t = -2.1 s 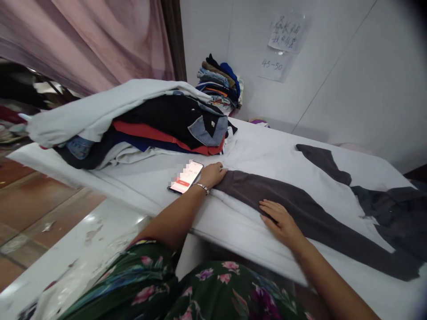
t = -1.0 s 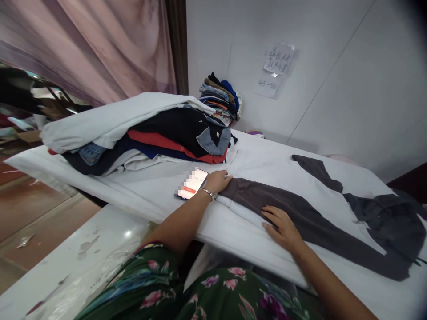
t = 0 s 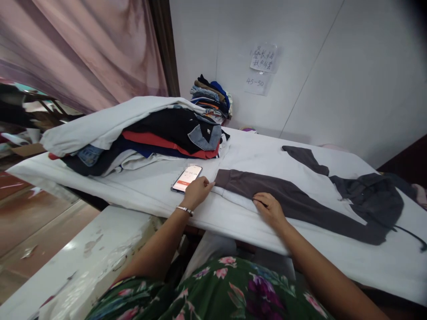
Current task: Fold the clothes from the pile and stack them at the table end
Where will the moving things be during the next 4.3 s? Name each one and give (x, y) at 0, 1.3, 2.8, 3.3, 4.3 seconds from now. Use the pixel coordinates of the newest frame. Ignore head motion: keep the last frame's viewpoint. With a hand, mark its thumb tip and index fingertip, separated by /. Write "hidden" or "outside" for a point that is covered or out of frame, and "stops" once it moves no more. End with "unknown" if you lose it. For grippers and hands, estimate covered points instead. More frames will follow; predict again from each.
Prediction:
white hoodie with dark gray sleeves and hood: (292, 180) (291, 170) (286, 172) stops
left hand: (214, 181)/(209, 185) (206, 179)/(206, 178) (229, 184)/(229, 177) (233, 184)/(232, 176) (278, 171)/(274, 171)
right hand: (255, 202)/(251, 200) (256, 206)/(249, 201) (371, 225)/(364, 224) (343, 205)/(337, 203) (317, 198)/(314, 203)

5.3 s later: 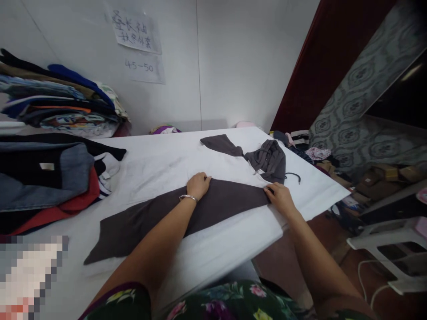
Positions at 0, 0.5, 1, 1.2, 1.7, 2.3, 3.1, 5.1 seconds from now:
left hand: (210, 176)/(207, 180) (208, 176)/(206, 179) (207, 176)/(206, 179) (207, 177)/(206, 180) (208, 176)/(206, 179) (181, 208)/(175, 195) (154, 209)/(145, 199) (126, 168)/(119, 167)
right hand: (265, 188)/(264, 189) (270, 184)/(267, 187) (237, 210)/(236, 192) (240, 205)/(238, 190) (252, 194)/(252, 184) (213, 202)/(211, 184) (198, 200)/(198, 187) (202, 199)/(201, 188)

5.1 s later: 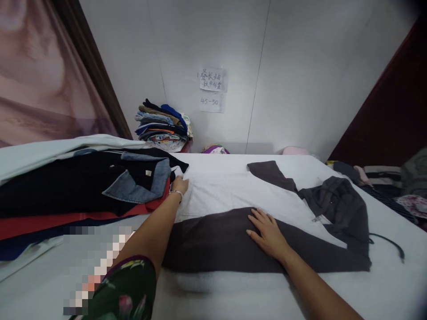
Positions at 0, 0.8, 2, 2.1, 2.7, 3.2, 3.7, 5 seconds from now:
left hand: (188, 179)/(183, 177) (209, 193)/(204, 185) (208, 195)/(204, 186) (208, 196)/(204, 187) (210, 196)/(205, 187) (205, 189)/(205, 187) (172, 234)/(168, 234) (214, 226)/(209, 211)
right hand: (248, 231)/(247, 216) (248, 230)/(247, 215) (313, 196)/(310, 194) (318, 196)/(316, 196) (285, 199)/(286, 193) (250, 226)/(249, 212) stops

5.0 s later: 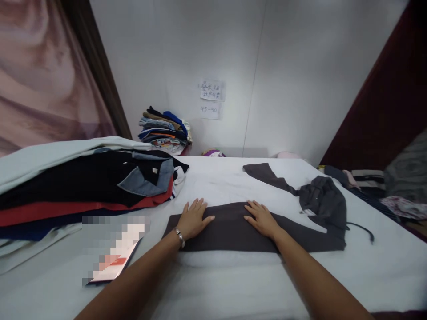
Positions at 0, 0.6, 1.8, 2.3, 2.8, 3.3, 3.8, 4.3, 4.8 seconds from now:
white hoodie with dark gray sleeves and hood: (248, 200) (245, 199) (245, 201) (245, 205) (249, 206) (248, 204) (247, 204) (262, 213) (264, 219)
left hand: (212, 216)/(208, 204) (212, 218)/(207, 206) (212, 220)/(209, 208) (213, 219)/(208, 206) (208, 194)/(204, 190) (203, 179)/(206, 173) (199, 176)/(200, 174) (190, 207)/(197, 206) (193, 218)/(198, 215)
right hand: (245, 217)/(243, 207) (264, 181)/(262, 179) (264, 160)/(263, 162) (278, 211)/(274, 210) unknown

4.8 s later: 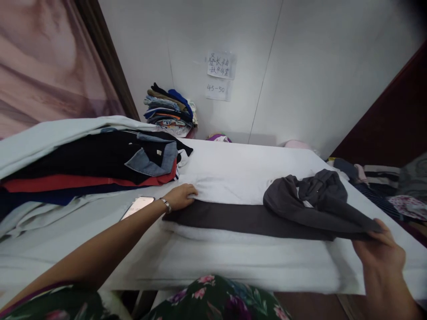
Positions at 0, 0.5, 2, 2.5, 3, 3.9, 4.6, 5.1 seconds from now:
white hoodie with dark gray sleeves and hood: (259, 206) (255, 205) (243, 209) (246, 208) (252, 207) (258, 207) (252, 207) (261, 204)
left hand: (193, 199)/(197, 197) (198, 188)/(197, 180) (189, 171)/(183, 172) (192, 173)/(186, 173) (197, 184)/(194, 176) (194, 198)/(191, 189) (247, 188)/(239, 180) (264, 224)/(254, 214)
right hand: (366, 229)/(375, 220) (318, 186)/(313, 178) unknown

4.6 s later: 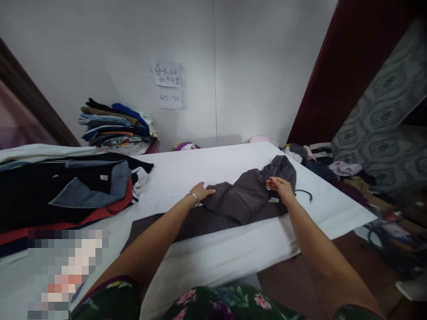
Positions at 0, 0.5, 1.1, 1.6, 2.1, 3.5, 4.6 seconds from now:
white hoodie with dark gray sleeves and hood: (223, 207) (223, 203) (219, 206) (223, 206) (225, 205) (211, 208) (213, 205)
left hand: (215, 190)/(207, 185) (216, 220)/(208, 214) (158, 189)/(156, 189) (153, 194)/(152, 190) (154, 201)/(151, 196) (143, 201)/(134, 199) (183, 199)/(180, 190)
right hand: (271, 177)/(269, 178) (261, 166)/(256, 168) (244, 163)/(244, 169) (246, 171)/(246, 173) (233, 183)/(231, 180) (236, 188)/(234, 184) (248, 168)/(248, 165)

